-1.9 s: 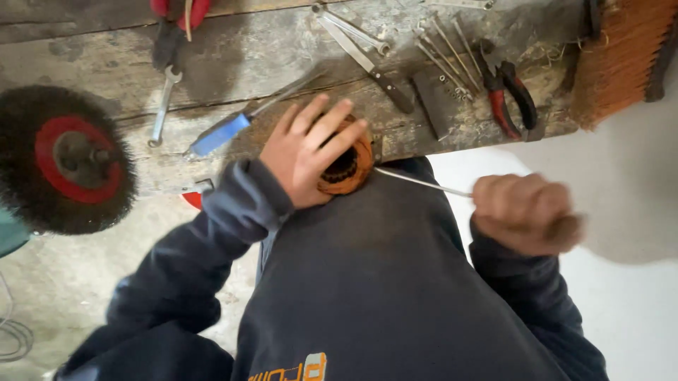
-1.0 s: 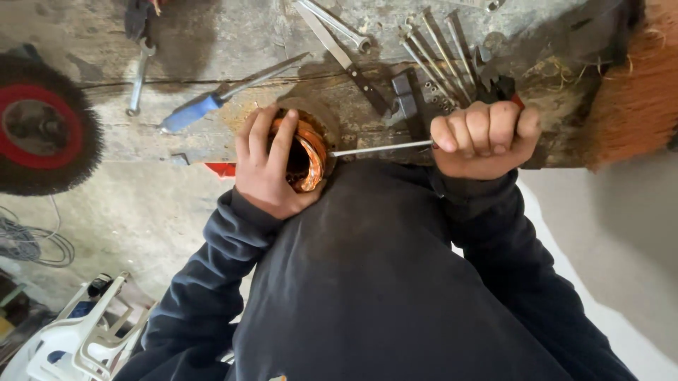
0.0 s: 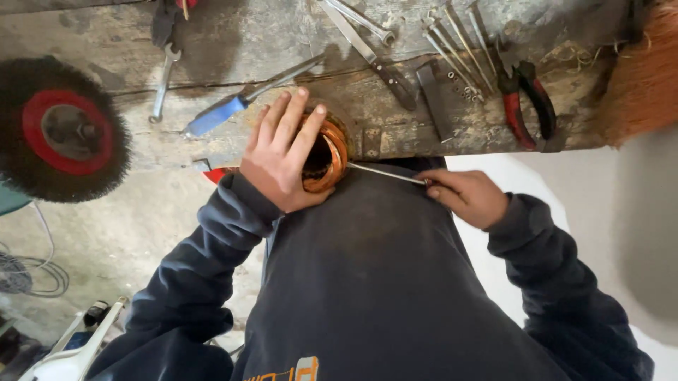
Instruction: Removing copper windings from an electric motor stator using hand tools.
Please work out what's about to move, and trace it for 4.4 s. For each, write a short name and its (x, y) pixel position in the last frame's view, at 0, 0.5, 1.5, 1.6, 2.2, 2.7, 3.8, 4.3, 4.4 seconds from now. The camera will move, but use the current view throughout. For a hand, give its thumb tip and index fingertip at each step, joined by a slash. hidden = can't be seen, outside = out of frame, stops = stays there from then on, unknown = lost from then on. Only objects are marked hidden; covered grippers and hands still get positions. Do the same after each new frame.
motor stator with copper windings: (318, 150) (308, 150) (308, 156) (309, 156) (304, 158) (300, 151) (304, 156) stops
red-handled screwdriver: (426, 182) (423, 195) (406, 192) (398, 193) (384, 197) (374, 195) (435, 154) (423, 162) (428, 150)
left hand: (333, 182)/(320, 106) (331, 184)/(286, 112) (327, 186)/(296, 122) (327, 186)/(296, 122) (316, 185)/(294, 126) (312, 181)/(292, 123) (315, 183)/(296, 122) (318, 186)/(302, 130) (320, 187)/(304, 129)
right hand: (430, 190)/(418, 173) (428, 203)/(424, 189) (410, 198)/(401, 190) (405, 201)/(393, 196) (380, 205)/(374, 192) (373, 203)/(372, 198) (428, 168)/(429, 152) (420, 179)/(425, 160) (423, 163)/(423, 146)

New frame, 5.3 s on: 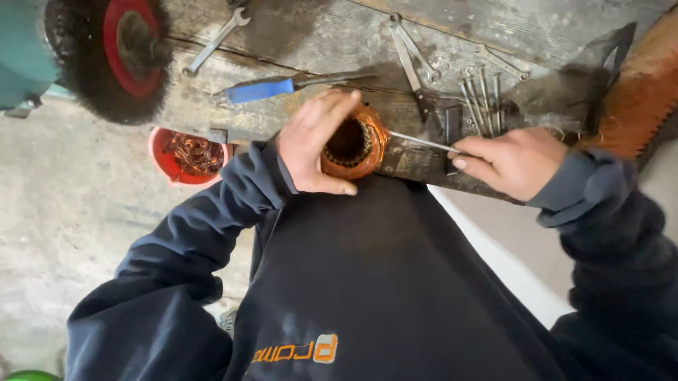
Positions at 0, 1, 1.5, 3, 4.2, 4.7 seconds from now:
motor stator with copper windings: (352, 141) (348, 136) (349, 138) (345, 129) (354, 122) (352, 129)
red-handled screwdriver: (453, 150) (433, 164) (448, 139) (422, 125) (370, 126) (443, 122)
left hand: (352, 187)/(356, 97) (360, 170)/(357, 88) (360, 170)/(361, 95) (357, 169)/(354, 85) (365, 163)/(370, 93) (367, 165)/(368, 100)
right hand: (458, 167)/(454, 154) (431, 173)/(446, 176) (448, 150)/(465, 148) (419, 134)/(446, 123) (378, 174)/(366, 158) (471, 115)/(494, 102)

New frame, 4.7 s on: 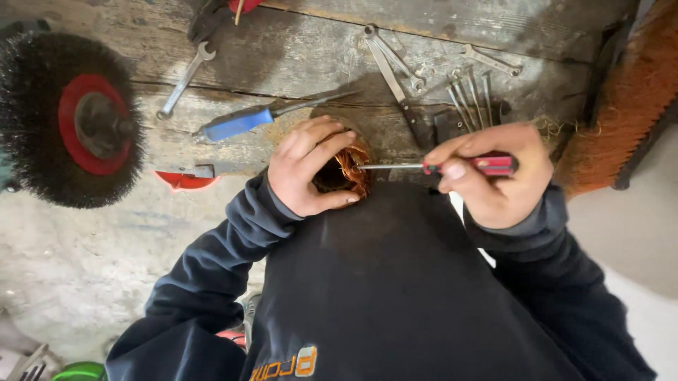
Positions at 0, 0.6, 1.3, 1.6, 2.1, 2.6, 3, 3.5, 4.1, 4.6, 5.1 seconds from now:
motor stator with copper windings: (337, 164) (338, 169) (341, 159) (340, 159) (339, 157) (330, 151) (333, 149) (332, 161) (330, 169) (336, 154) (343, 147)
red-handled screwdriver: (426, 166) (434, 165) (443, 148) (460, 157) (464, 177) (368, 180) (351, 183) (388, 170) (369, 143) (365, 157) (345, 156)
left hand: (356, 197)/(350, 135) (335, 179)/(342, 145) (340, 165)/(353, 146) (333, 166)/(341, 148) (325, 169)/(337, 152) (304, 175)/(311, 157) (323, 157)/(337, 133) (332, 160)/(333, 144) (335, 162)/(337, 146) (331, 162)/(337, 143) (334, 156)/(336, 142)
right hand: (454, 160)/(478, 145) (481, 158)/(490, 143) (521, 108)/(530, 96) (548, 123)/(563, 97) (528, 158)/(522, 137) (367, 164)/(363, 145) (346, 169)/(347, 156) (363, 171)/(357, 149) (348, 142)/(358, 136) (350, 159)/(358, 138) (343, 162)/(350, 125)

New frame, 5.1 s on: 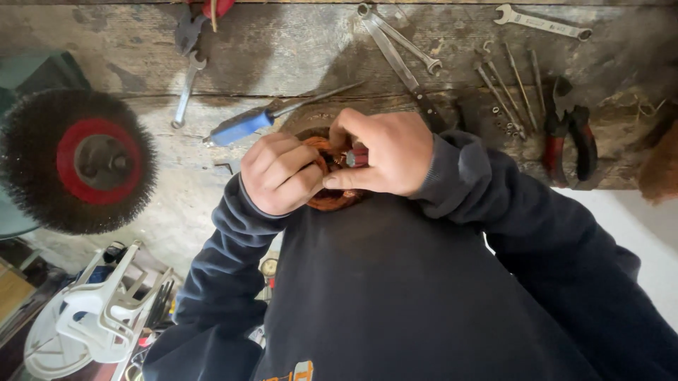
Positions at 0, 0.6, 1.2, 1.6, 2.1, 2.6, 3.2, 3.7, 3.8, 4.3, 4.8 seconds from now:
motor stator with copper windings: (331, 167) (323, 165) (339, 165) (341, 168) (351, 154) (343, 161) (343, 165) (336, 162) (330, 174) (320, 172) (320, 172)
red-handled screwdriver: (355, 158) (360, 147) (382, 81) (395, 96) stops
bundle of copper wire: hidden hidden hidden hidden hidden (343, 187) (364, 195) (580, 248) (493, 235) (378, 247) (365, 249)
left hand: (325, 174)/(318, 167) (312, 175)/(320, 175) (317, 167)/(321, 136) (316, 162)/(310, 142) (318, 150)/(326, 116) (304, 160)/(308, 117) (307, 165)/(300, 117) (315, 172)/(311, 134) (322, 206)/(312, 183) (369, 239)/(367, 231) (353, 238)/(341, 232)
right hand: (328, 186)/(340, 141) (337, 153)/(345, 137) (334, 107)/(344, 76) (331, 183)/(341, 170) (352, 180)/(364, 182) (348, 209)/(377, 211) (363, 226)/(367, 203) (673, 334)/(579, 290) (570, 307)/(506, 269) (409, 230)/(397, 230) (360, 278)/(379, 265)

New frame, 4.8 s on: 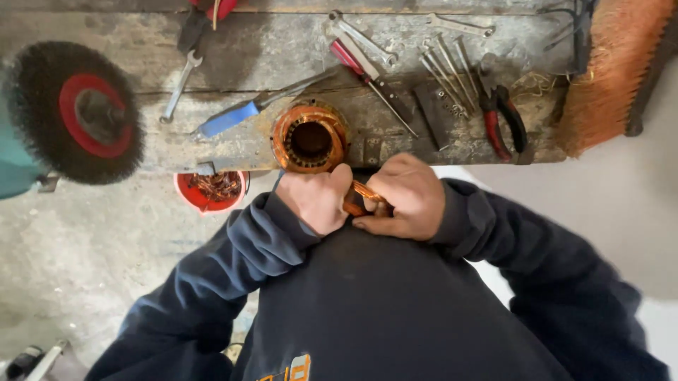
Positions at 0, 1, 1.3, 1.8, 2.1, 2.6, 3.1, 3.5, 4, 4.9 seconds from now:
motor stator with copper windings: (310, 137) (310, 137) (310, 137) (310, 137) (310, 137) (310, 137) (310, 137) (310, 137) (310, 137) (326, 137)
bundle of copper wire: (362, 197) (355, 192) (338, 199) (373, 195) (376, 210) (285, 260) (186, 219) hidden hidden hidden
left hand: (348, 195)/(337, 187) (335, 178)/(322, 182) (339, 205)/(329, 203) (350, 208)/(337, 207) (361, 226)/(351, 225) (305, 262)/(311, 262) (195, 222)/(190, 221) (229, 201)/(227, 195) (270, 179)/(271, 165) (333, 85)/(331, 97)
right hand: (360, 225)/(378, 204) (364, 214)/(360, 214) (351, 195)/(351, 183) (377, 208)/(365, 182) (382, 233)/(374, 216) (278, 253)/(262, 260) (279, 231)/(277, 212) (308, 221)/(305, 203) (358, 149)/(379, 139) (327, 121)/(348, 127)

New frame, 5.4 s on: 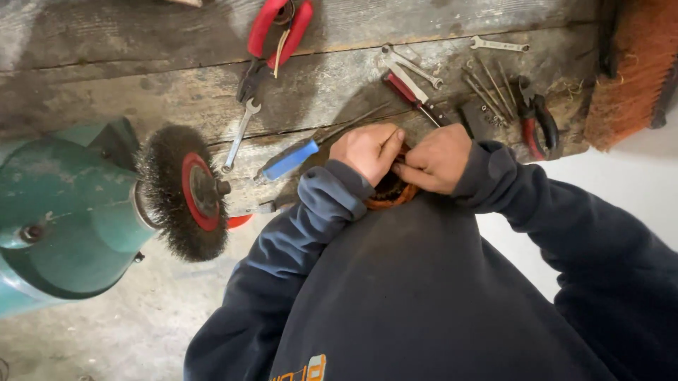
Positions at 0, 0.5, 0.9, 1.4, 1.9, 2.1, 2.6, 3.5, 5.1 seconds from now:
left hand: (402, 134)/(392, 144) (403, 134)/(402, 135) (400, 146)/(406, 134) (400, 143)/(400, 126) (397, 146)/(398, 134) (397, 145)/(398, 135) (395, 144)/(396, 138) (395, 143)/(395, 136) (427, 184)/(408, 155)
right hand: (398, 171)/(423, 172) (430, 172)/(440, 172) (416, 190)/(409, 172) (404, 189)/(419, 176) (399, 196)/(426, 181) (402, 189)/(426, 183) (402, 197)/(428, 184) (399, 178)/(426, 177) unknown

